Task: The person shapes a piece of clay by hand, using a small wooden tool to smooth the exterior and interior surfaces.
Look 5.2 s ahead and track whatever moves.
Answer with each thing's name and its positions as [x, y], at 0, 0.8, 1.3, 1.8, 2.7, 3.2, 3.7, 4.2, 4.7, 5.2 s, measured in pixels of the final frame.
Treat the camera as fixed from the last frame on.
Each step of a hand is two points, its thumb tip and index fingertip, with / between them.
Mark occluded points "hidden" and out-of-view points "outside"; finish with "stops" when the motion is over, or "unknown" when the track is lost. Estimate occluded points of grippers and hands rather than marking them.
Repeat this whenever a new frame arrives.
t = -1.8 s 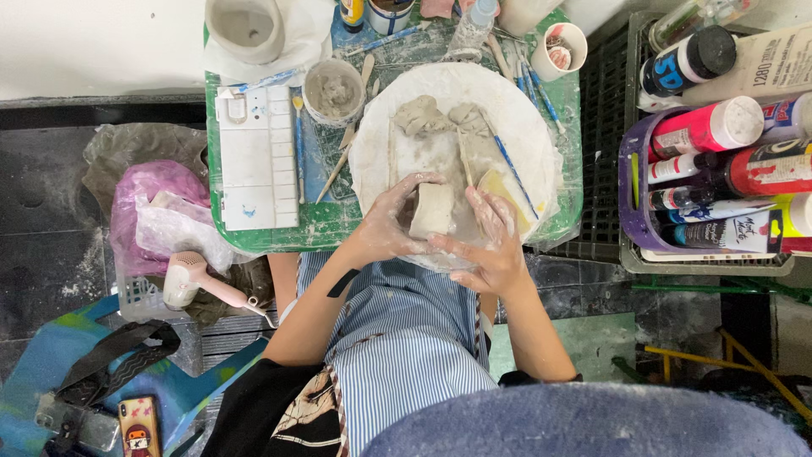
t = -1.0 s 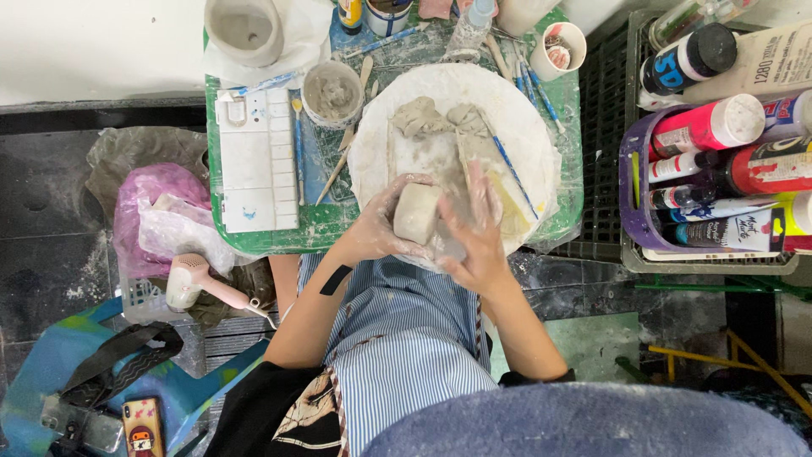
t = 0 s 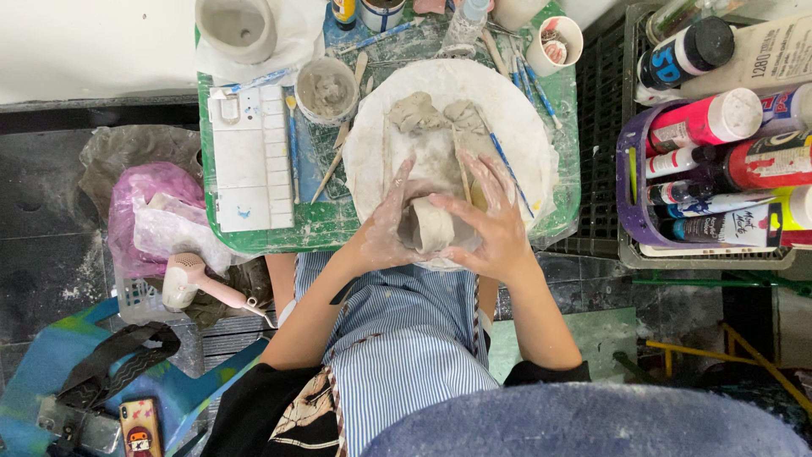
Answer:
small clay cup: [429, 225] [433, 224] [430, 223] [429, 211] [428, 210] [427, 208] [429, 209] [417, 214] [406, 206] [407, 208]
left hand: [441, 256]/[410, 156] [435, 259]/[431, 179] [444, 260]/[444, 188] [439, 246]/[437, 174] [446, 243]/[432, 176] [442, 243]/[429, 172] [441, 243]/[432, 173] [428, 236]/[412, 178] [409, 254]/[390, 162] [433, 234]/[365, 161]
right hand: [439, 249]/[435, 197] [437, 282]/[432, 236] [437, 255]/[440, 200] [428, 260]/[433, 221] [442, 251]/[454, 205] [426, 250]/[435, 198] [430, 259]/[431, 215] [435, 237]/[450, 200] [421, 199]/[418, 185] [408, 195]/[420, 180]

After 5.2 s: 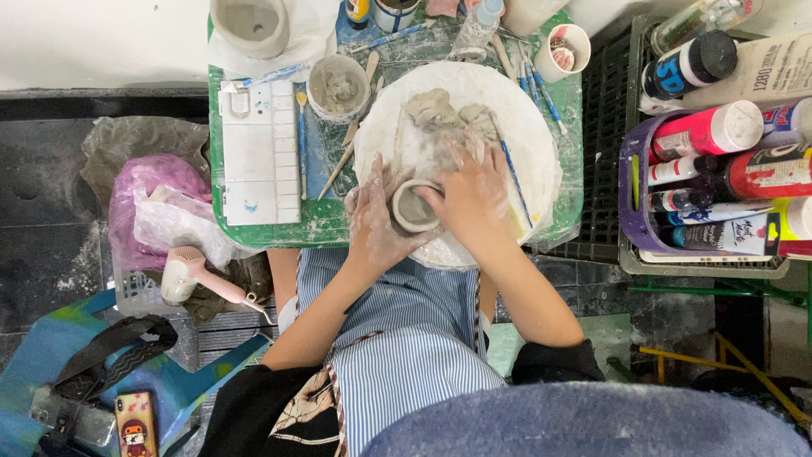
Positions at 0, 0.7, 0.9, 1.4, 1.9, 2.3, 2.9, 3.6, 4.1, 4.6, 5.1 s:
small clay cup: [416, 206] [423, 209] [422, 209] [437, 217] [432, 216] [438, 220] stops
left hand: [441, 232]/[376, 157] [441, 240]/[382, 166] [443, 238]/[381, 165] [427, 221]/[425, 178] [424, 214]/[436, 179] [445, 261]/[435, 183] [447, 258]/[413, 176] [439, 257]/[407, 172] [438, 257]/[419, 181] [441, 265]/[422, 189] [440, 265]/[419, 185]
right hand: [417, 193]/[430, 178] [423, 194]/[419, 183] [432, 196]/[438, 183] [474, 227]/[468, 201] [475, 252]/[453, 229] [466, 257]/[477, 211] [429, 239]/[432, 196] [451, 240]/[456, 199] [473, 272]/[459, 238] [424, 261]/[444, 217] [436, 269]/[442, 242]

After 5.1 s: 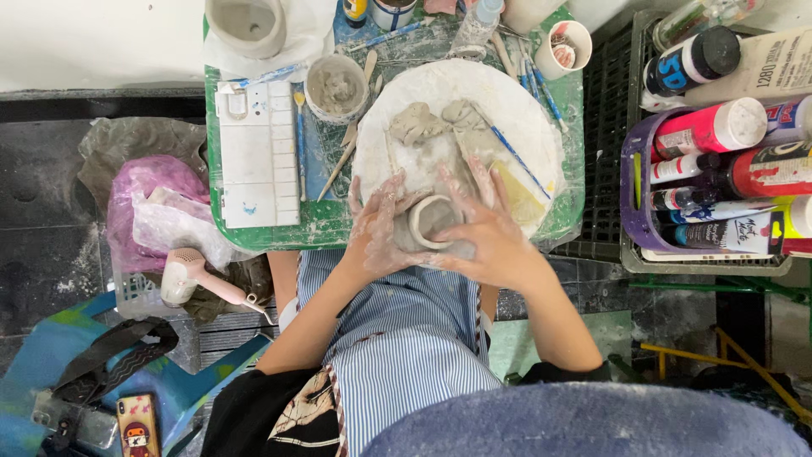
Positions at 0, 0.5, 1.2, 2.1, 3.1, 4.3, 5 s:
small clay cup: [435, 222] [401, 172] [401, 156] [399, 161] [404, 170] [406, 191] [403, 193]
left hand: [439, 264]/[417, 184] [399, 228]/[357, 147] [406, 200]/[360, 110] [417, 208]/[373, 107] [417, 209]/[368, 121] [430, 230]/[367, 153] [410, 242]/[362, 169]
right hand: [435, 269]/[440, 241] [455, 222]/[447, 183] [387, 203]/[395, 163] [409, 194]/[409, 152] [406, 210]/[411, 192] [425, 221]/[444, 152] [396, 251]/[455, 176]

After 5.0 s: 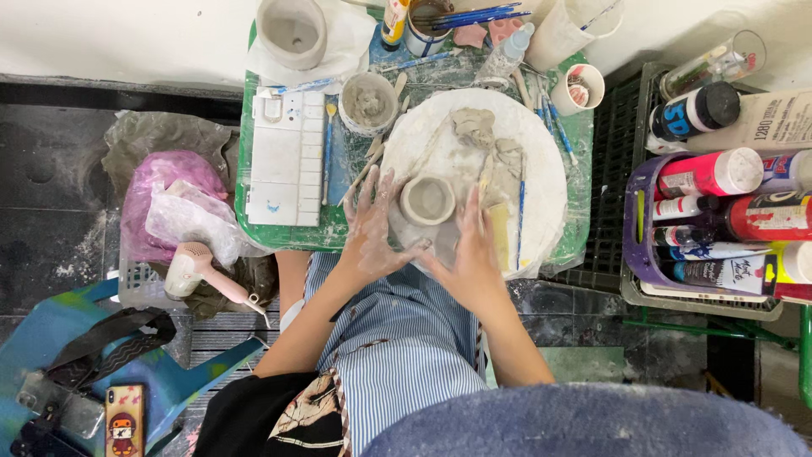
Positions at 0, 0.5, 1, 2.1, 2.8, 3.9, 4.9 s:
small clay cup: [428, 201] [425, 197] [423, 197] [444, 204] stops
larger clay lump: [473, 126] [473, 126] [473, 126] [455, 114] [467, 127] [487, 157] [477, 193]
left hand: [428, 248]/[391, 174] [438, 232]/[387, 153] [436, 230]/[387, 153] [452, 138]/[461, 91] [456, 134]/[470, 94] [460, 200]/[491, 103] [467, 241]/[492, 172]
right hand: [416, 255]/[479, 188] [444, 251]/[485, 199] [462, 263]/[463, 230] [475, 133]/[468, 99] [480, 146]/[478, 107] [516, 186]/[488, 133] [518, 200]/[475, 170]

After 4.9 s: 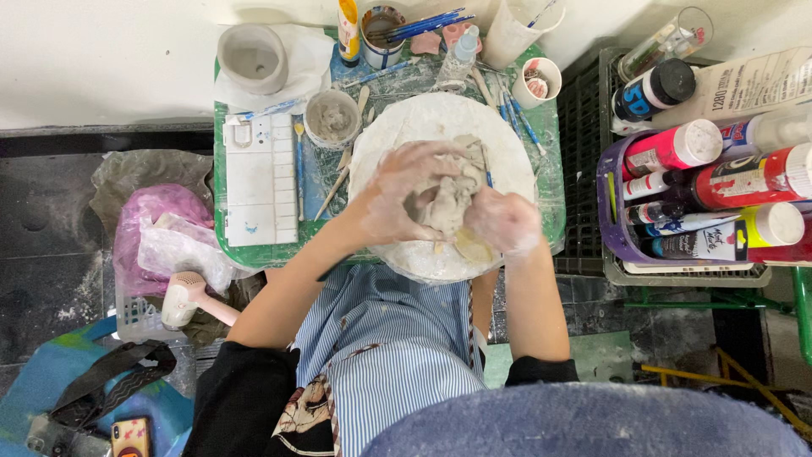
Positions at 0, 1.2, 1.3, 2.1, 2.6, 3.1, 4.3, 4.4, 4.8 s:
larger clay lump: [447, 197] [419, 135] [416, 132] [425, 142] [431, 148] [431, 149] [392, 153] [392, 155] [396, 146]
yellow flat scraper: [473, 246] [540, 143] [505, 133] [500, 107] stops
blue-handled needle tool: [494, 218] [494, 218] [494, 218] [494, 218] [494, 218] [505, 156] [498, 170] stops
left hand: [441, 245]/[455, 174] [426, 164]/[413, 111] [422, 161]/[404, 100] [435, 166]/[438, 154] [435, 175]/[432, 157] [436, 156]/[434, 150] [403, 179]/[391, 122] [403, 180]/[390, 124] [402, 178]/[385, 118]
right hand: [487, 198]/[443, 174] [543, 167]/[544, 150] [507, 170]/[505, 154] [467, 155]/[453, 138] [499, 118]/[495, 94] [475, 170]/[468, 143] [416, 173]/[399, 129] [414, 172]/[400, 122] [467, 182]/[477, 163]

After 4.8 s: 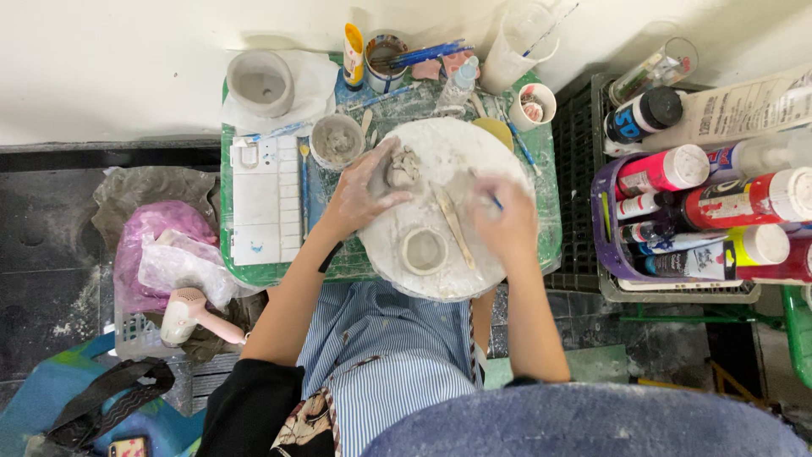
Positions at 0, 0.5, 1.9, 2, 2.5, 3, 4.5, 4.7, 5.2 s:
small clay cup: [424, 251] [427, 253] [428, 252] [424, 247] [424, 247] [425, 247] [412, 233] stops
larger clay lump: [402, 169] [429, 159] stops
wooden modelling tool: [454, 228] [475, 204] [503, 224] [484, 230] [487, 214] [471, 235] [466, 232] [460, 266] [461, 199]
left hand: [406, 198]/[391, 141] [423, 288]/[405, 221] [449, 279]/[420, 207] [443, 280]/[409, 207] [446, 271]/[403, 203] [442, 280]/[413, 209] [420, 269]/[398, 193] [424, 270]/[399, 194] [420, 280]/[393, 202]
right hand: [469, 202]/[478, 184] [484, 217]/[487, 206] [498, 231]/[495, 220] [484, 244]/[481, 233] [486, 237]/[481, 226] [485, 257]/[489, 244] [489, 247]/[485, 234] [493, 279]/[486, 268] [442, 259]/[466, 211]

